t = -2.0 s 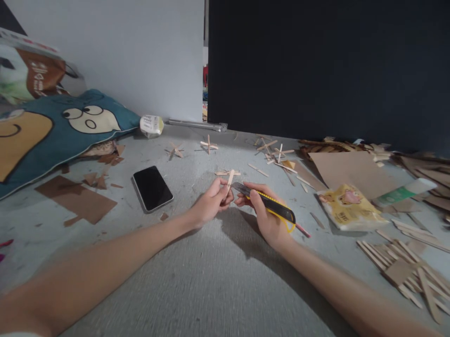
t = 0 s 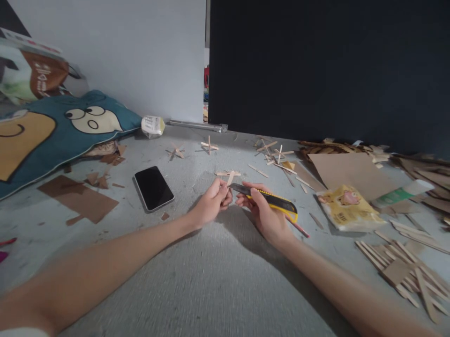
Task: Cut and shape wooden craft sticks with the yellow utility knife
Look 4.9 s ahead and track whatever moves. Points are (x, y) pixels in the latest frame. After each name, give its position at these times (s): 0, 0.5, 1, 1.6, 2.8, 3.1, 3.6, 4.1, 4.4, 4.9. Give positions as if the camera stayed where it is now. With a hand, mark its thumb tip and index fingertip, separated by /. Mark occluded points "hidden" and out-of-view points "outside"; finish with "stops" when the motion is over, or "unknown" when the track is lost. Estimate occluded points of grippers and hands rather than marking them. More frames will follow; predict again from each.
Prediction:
yellow utility knife: (271, 200) (254, 212) (248, 216) (253, 216) (283, 209) (274, 214) (270, 215) (260, 224) (268, 214) (271, 210)
wooden craft stick: (229, 183) (235, 191) (237, 196) (232, 182) (229, 182) (230, 184) (230, 185) (231, 185) (230, 187) (229, 189)
left hand: (232, 181)/(226, 192) (235, 192)/(237, 194) (242, 205)/(244, 202) (234, 183)/(230, 191) (238, 191)/(237, 189) (239, 194)/(239, 188) (235, 197)/(239, 191) (235, 204)/(237, 192) (232, 188)/(234, 192) (233, 186)/(228, 198)
right hand: (252, 187)/(242, 185) (247, 196)/(240, 193) (241, 201)/(237, 202) (242, 200)/(238, 198) (270, 195)/(254, 186) (255, 198)/(244, 194) (251, 199)/(241, 195) (246, 205)/(233, 196) (250, 197)/(237, 194) (253, 193)/(240, 193)

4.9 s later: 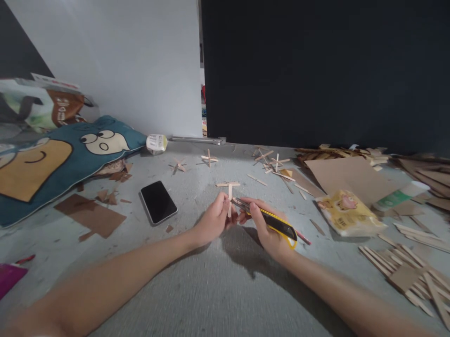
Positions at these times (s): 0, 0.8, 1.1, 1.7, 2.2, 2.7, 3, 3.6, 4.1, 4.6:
yellow utility knife: (269, 219) (270, 212) (270, 212) (267, 212) (266, 211) (266, 211) (274, 208) (268, 215) (268, 209) (279, 207)
left hand: (233, 197)/(230, 208) (231, 195)/(228, 209) (231, 194)/(227, 207) (233, 192)/(229, 206) (233, 193)/(230, 206) (232, 194)/(230, 207) (230, 193)/(233, 203) (233, 199)/(234, 202) stops
right hand: (251, 203)/(240, 203) (253, 200)/(243, 198) (253, 199)/(244, 198) (253, 199)/(246, 198) (251, 200)/(248, 199) (251, 201)/(248, 200) (259, 195)/(250, 193) (250, 202)/(241, 200) (252, 198)/(244, 197) (264, 192)/(255, 188)

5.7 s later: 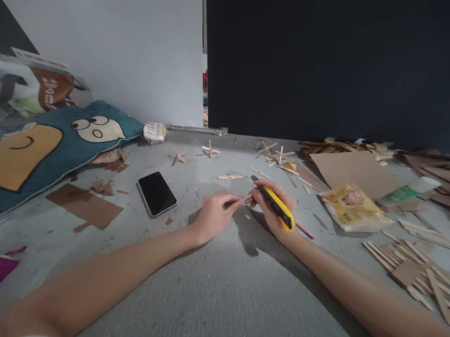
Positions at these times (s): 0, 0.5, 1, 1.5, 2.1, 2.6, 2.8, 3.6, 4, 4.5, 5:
yellow utility knife: (274, 204) (261, 212) (293, 198) (292, 186) (280, 178) (270, 185) stops
wooden craft stick: (240, 200) (245, 217) (244, 212) stops
left hand: (243, 202)/(244, 205) (246, 218)/(254, 221) (244, 216)/(251, 222) (249, 222)/(250, 219) (248, 224)/(237, 180) (247, 224)/(236, 184) (246, 223)/(235, 184) (247, 223)/(234, 184) (246, 221)/(236, 186) (247, 226)/(246, 195) (246, 225)/(246, 200)
right hand: (254, 192)/(253, 185) (246, 202)/(240, 196) (277, 183)/(259, 186) (277, 175)/(269, 175) (267, 160)/(274, 184) (253, 176)/(264, 193) (253, 177)/(264, 194) (250, 180)/(262, 195) (248, 180)/(261, 196) stops

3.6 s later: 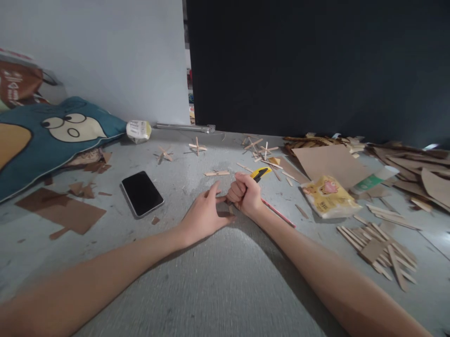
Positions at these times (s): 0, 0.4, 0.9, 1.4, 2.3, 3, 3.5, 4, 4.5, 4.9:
left hand: (234, 218)/(221, 181) (233, 216)/(223, 183) (234, 221)/(233, 191) (233, 221)/(233, 196) (237, 219)/(230, 193) (236, 220)/(231, 195) (235, 216)/(233, 207) (234, 217)/(232, 209) unknown
right hand: (235, 176)/(247, 191) (233, 177)/(247, 191) (232, 178)/(246, 192) (231, 178)/(246, 193) (237, 180)/(251, 196) (232, 184)/(248, 198) (229, 186)/(245, 197) stops

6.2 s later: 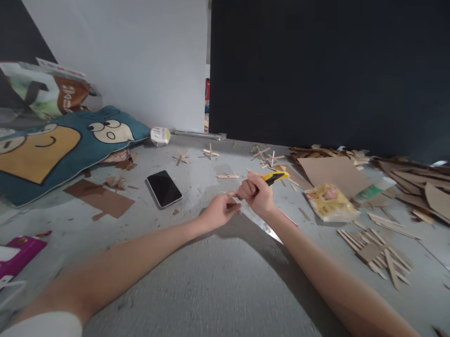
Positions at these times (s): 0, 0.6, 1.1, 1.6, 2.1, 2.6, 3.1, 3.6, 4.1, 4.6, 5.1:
yellow utility knife: (269, 179) (287, 201) (269, 218) (268, 216) (265, 216) (269, 208) (270, 204) (265, 216) (267, 213) (269, 210) (268, 206)
wooden craft stick: (236, 200) (231, 187) (236, 190) (236, 192) (236, 190) (235, 192) (234, 190) (235, 190) (235, 188) (230, 186) (240, 194)
left hand: (244, 208)/(241, 207) (240, 192)/(232, 188) (243, 195)/(237, 193) (241, 196)/(236, 193) (240, 197)/(236, 191) (238, 189)/(236, 192) (236, 188)/(235, 192) (236, 195)/(236, 193) (239, 190)/(236, 192) (235, 187)/(232, 189) (240, 194)/(239, 200)
right hand: (245, 177)/(258, 193) (273, 183)/(255, 186) (249, 207)/(246, 200) (250, 205)/(246, 200) (247, 204)/(244, 199) (251, 196)/(246, 196) (252, 196)/(246, 194) (247, 204)/(244, 198) unknown

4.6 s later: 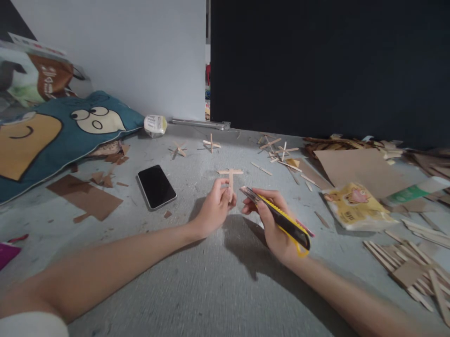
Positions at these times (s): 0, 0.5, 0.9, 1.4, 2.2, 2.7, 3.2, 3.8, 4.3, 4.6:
yellow utility knife: (279, 216) (277, 210) (279, 210) (291, 229) (275, 236) (277, 235) (279, 225) (275, 225) stops
wooden craft stick: (231, 183) (243, 194) (241, 198) (238, 180) (243, 186) (243, 187) (242, 191) (241, 193) stops
left hand: (237, 186)/(234, 187) (243, 194)/(241, 200) (248, 202)/(249, 204) (236, 188)/(237, 196) (240, 197)/(240, 199) (237, 201)/(239, 202) (237, 209)/(236, 209) (243, 190)/(239, 206) stops
right hand: (259, 201)/(253, 194) (257, 195)/(258, 190) (257, 195)/(259, 193) (267, 208)/(270, 198) (252, 216)/(247, 204) (251, 214)/(247, 204) (249, 208)/(246, 204) stops

